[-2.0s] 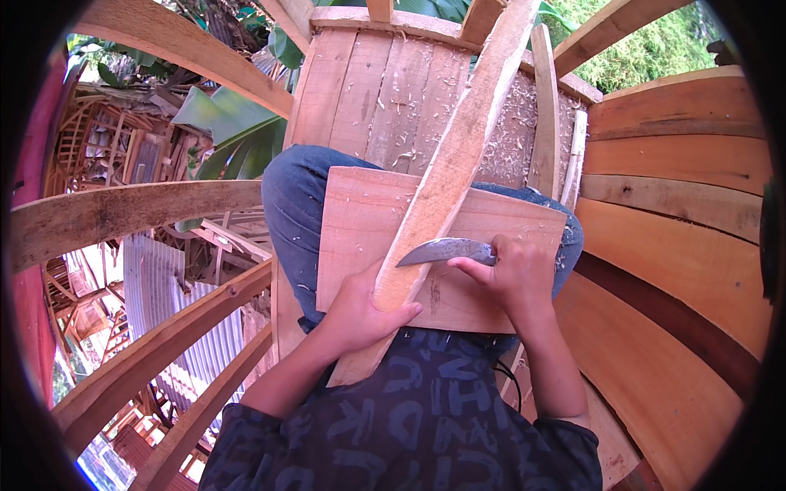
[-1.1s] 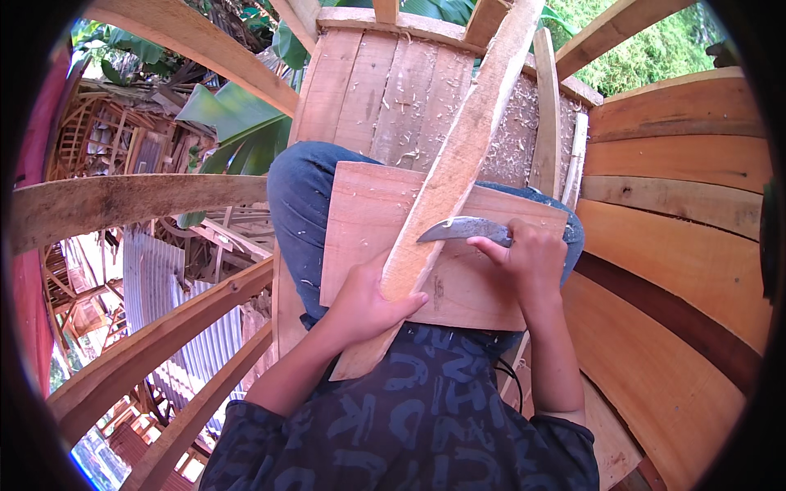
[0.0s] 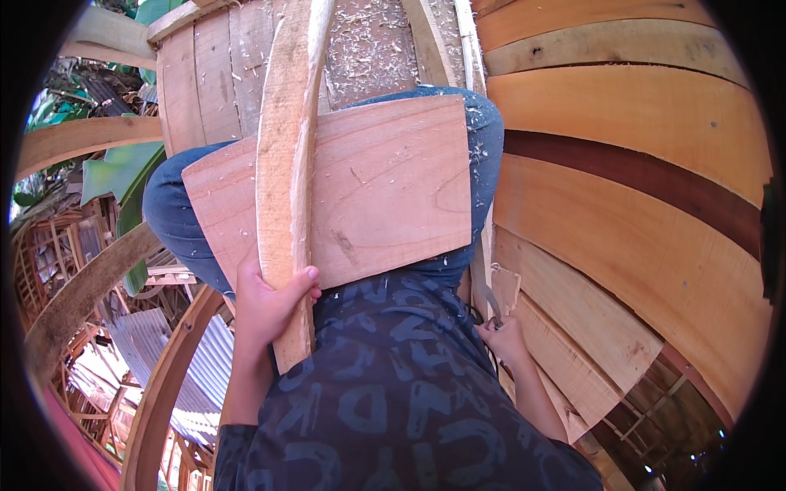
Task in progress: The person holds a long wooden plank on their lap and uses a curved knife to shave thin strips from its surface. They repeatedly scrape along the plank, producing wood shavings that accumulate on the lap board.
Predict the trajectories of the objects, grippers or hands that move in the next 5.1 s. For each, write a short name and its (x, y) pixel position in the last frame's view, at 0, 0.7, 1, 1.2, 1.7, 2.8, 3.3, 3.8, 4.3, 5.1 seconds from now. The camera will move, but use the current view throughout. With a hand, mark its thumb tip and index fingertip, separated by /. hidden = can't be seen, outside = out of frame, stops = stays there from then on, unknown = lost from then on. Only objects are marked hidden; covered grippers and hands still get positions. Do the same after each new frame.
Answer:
long wooden plank: (285, 153) (296, 135) (295, 134) (286, 141) (246, 118) (298, 110) (305, 112) (304, 110) (304, 101) (303, 116)
curved knife: (493, 303) (502, 302) (506, 302) (508, 301) (522, 315) (331, 199) (335, 181) (430, 64) (340, 174) (366, 139)
left hand: (313, 268)/(301, 251) (319, 266)/(305, 239) (321, 268)/(305, 238) (317, 266)/(300, 240) (273, 258)/(256, 245) (297, 278)/(275, 237) (310, 271)/(283, 226) (310, 271)/(282, 228) (313, 265)/(286, 229) (323, 252)/(297, 211)
right hand: (473, 329)/(485, 334) (475, 351)/(478, 355) (473, 352)/(473, 358) (487, 332)/(486, 338) (497, 330)/(505, 341) (340, 216)/(395, 212) (335, 201)/(400, 181) (425, 95)/(476, 120) (341, 197)/(398, 180) (373, 162)/(406, 161)

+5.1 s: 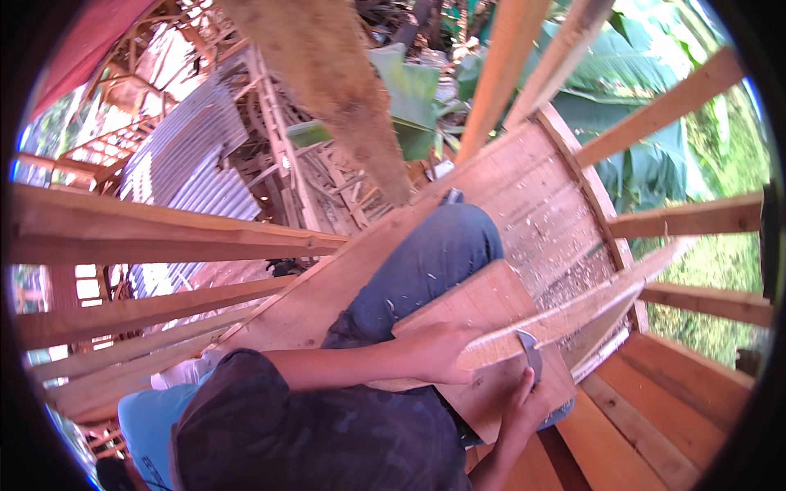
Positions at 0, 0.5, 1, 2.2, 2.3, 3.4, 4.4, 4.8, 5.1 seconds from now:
long wooden plank: (553, 325) (567, 312) (562, 312) (561, 312) (561, 313) (555, 316) stops
curved knife: (533, 354) (504, 353) (519, 354) (511, 353) (510, 353) (556, 364) (519, 355) (542, 362) (522, 356)
right hand: (525, 368)/(525, 381) (500, 369)/(501, 383) (514, 368)/(514, 387) (495, 382)/(487, 391) (496, 378)/(490, 388) (520, 382)/(512, 393) (498, 379)/(491, 392) (511, 383)/(504, 392) (503, 380)/(497, 386)

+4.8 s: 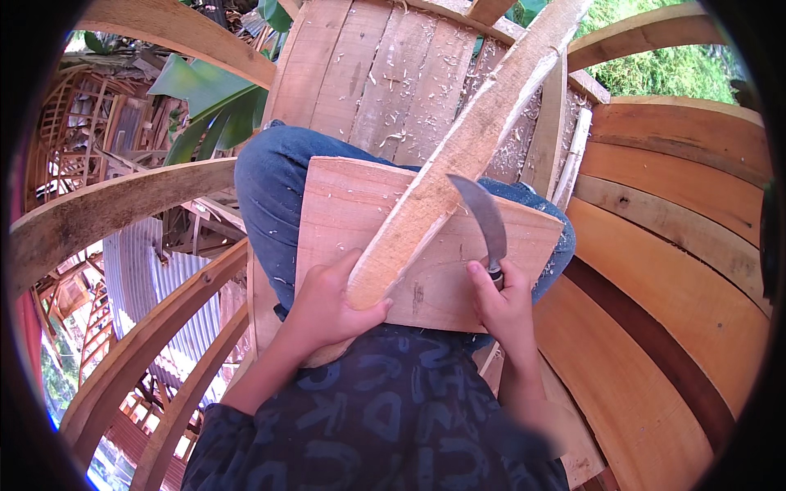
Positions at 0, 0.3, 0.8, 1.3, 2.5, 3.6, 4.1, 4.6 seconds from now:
long wooden plank: (458, 160) (461, 164) (455, 167) (453, 171) (442, 182) (399, 215) (416, 228) (427, 231)
curved knife: (488, 217) (457, 226) (456, 227) (414, 264) (440, 253) (525, 205) (417, 278) (454, 263)
left hand: (387, 303)/(375, 261) (389, 302)/(376, 260) (388, 303)/(375, 261) (389, 303)/(375, 258) (387, 304)/(374, 261) (370, 331)/(364, 282) (382, 328)/(381, 275) (390, 329)/(386, 274)
right hand: (464, 267)/(467, 279) (451, 270)/(455, 277) (443, 284)/(448, 293) (442, 289)/(452, 302) (438, 287)/(444, 281) (497, 239)/(516, 261) (416, 300)/(459, 312) (451, 282)/(494, 299)

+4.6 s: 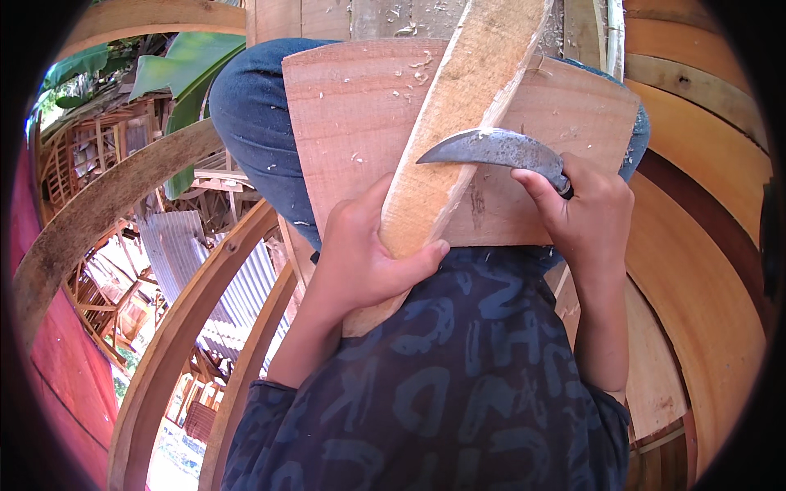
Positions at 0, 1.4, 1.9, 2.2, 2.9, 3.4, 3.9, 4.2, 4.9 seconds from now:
long wooden plank: (461, 110) (473, 122) (474, 119) (468, 120) (462, 130) (475, 133) (467, 151) (484, 137) (487, 144)
curved knife: (506, 149) (482, 189) (522, 156) (503, 169) (497, 176) (503, 195) (470, 231) (506, 197) (627, 140)
left hand: (440, 248)/(421, 177) (449, 266)/(426, 193) (452, 274)/(427, 200) (444, 281)/(420, 207) (442, 304)/(421, 223) (443, 320)/(422, 237) (443, 326)/(424, 246) (449, 326)/(429, 242) (453, 333)/(430, 247)
right hand: (507, 172)/(565, 190) (496, 217)/(547, 230) (521, 201)/(565, 223) (509, 219)/(556, 235) (505, 223)/(556, 238) (530, 280)/(541, 279) (500, 293)/(518, 282) (521, 288)/(524, 284) (595, 221)/(599, 240)

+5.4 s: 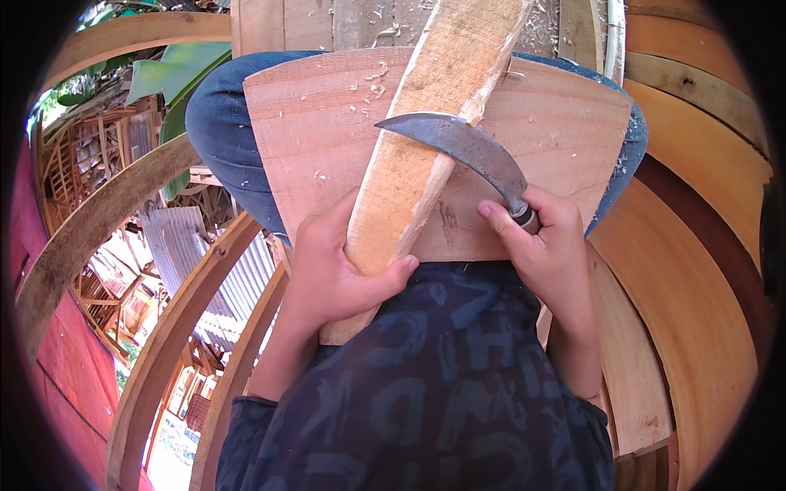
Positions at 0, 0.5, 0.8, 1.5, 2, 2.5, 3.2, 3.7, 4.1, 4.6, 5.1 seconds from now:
long wooden plank: (436, 104) (424, 121) (419, 127) (412, 112) (418, 120) (400, 113) (417, 116) (426, 111) (421, 114) (428, 117) (423, 112)
curved knife: (472, 146) (426, 206) (674, 111) (420, 199) (554, 86) (419, 175) (434, 171) (615, 96) (464, 143) (437, 182) (635, 63)
left hand: (410, 264)/(390, 193) (406, 271)/(389, 198) (402, 274)/(383, 205) (395, 284)/(377, 216) (385, 291)/(377, 227) (362, 282)/(378, 216) (381, 273)/(385, 211) (386, 268)/(384, 206) (394, 264)/(386, 205) (388, 270)/(386, 206) (374, 270)/(384, 198)
right hand: (486, 205)/(496, 208) (464, 241)/(480, 241) (615, 159)/(608, 187) (445, 232)/(479, 240) (544, 125)/(566, 159) (427, 186)/(497, 197) (431, 196)/(499, 206) (594, 124)/(607, 172) (456, 166)/(527, 179) (454, 194)/(513, 200) (611, 85)/(615, 133)

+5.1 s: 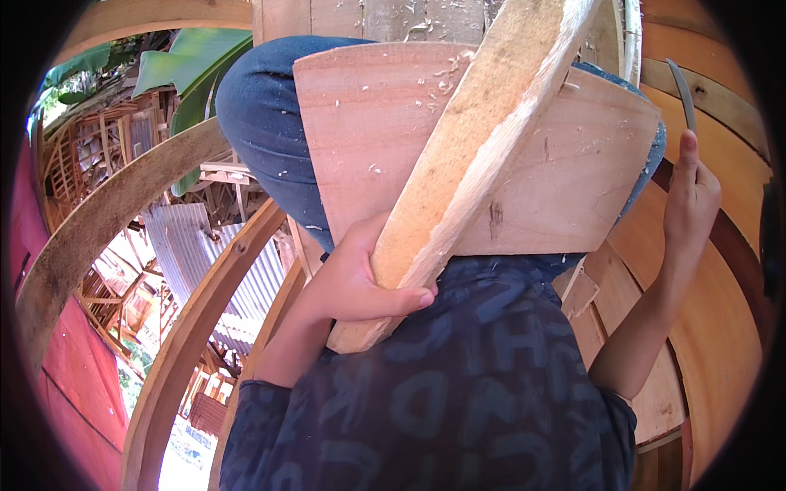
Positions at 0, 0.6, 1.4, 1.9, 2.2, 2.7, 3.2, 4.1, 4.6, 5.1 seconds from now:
long wooden plank: (485, 129) (478, 124) (471, 130) (460, 134) (472, 125) (475, 123) (481, 105) (461, 129) (457, 128) (440, 143)
curved knife: (685, 101) (521, 145) (586, 70) (485, 175) (667, 88) (523, 148) (586, 125) (508, 121) (463, 172) (493, 125)
left hand: (432, 300)/(434, 218) (433, 298)/(442, 229) (424, 293)/(443, 220) (419, 306)/(443, 221) (421, 298)/(442, 219) (448, 290)/(442, 215) (443, 263)/(441, 196) (446, 252)/(438, 192) (439, 265)/(433, 204) (432, 275)/(430, 210)
right hand: (666, 123)/(656, 162) (534, 159)/(588, 186) (586, 105)/(610, 149) (484, 199)/(553, 207) (665, 118)/(664, 170) (513, 175)/(584, 188) (587, 153)/(609, 194) (498, 152)/(552, 177) (481, 190)/(531, 205) (488, 166)/(532, 189)

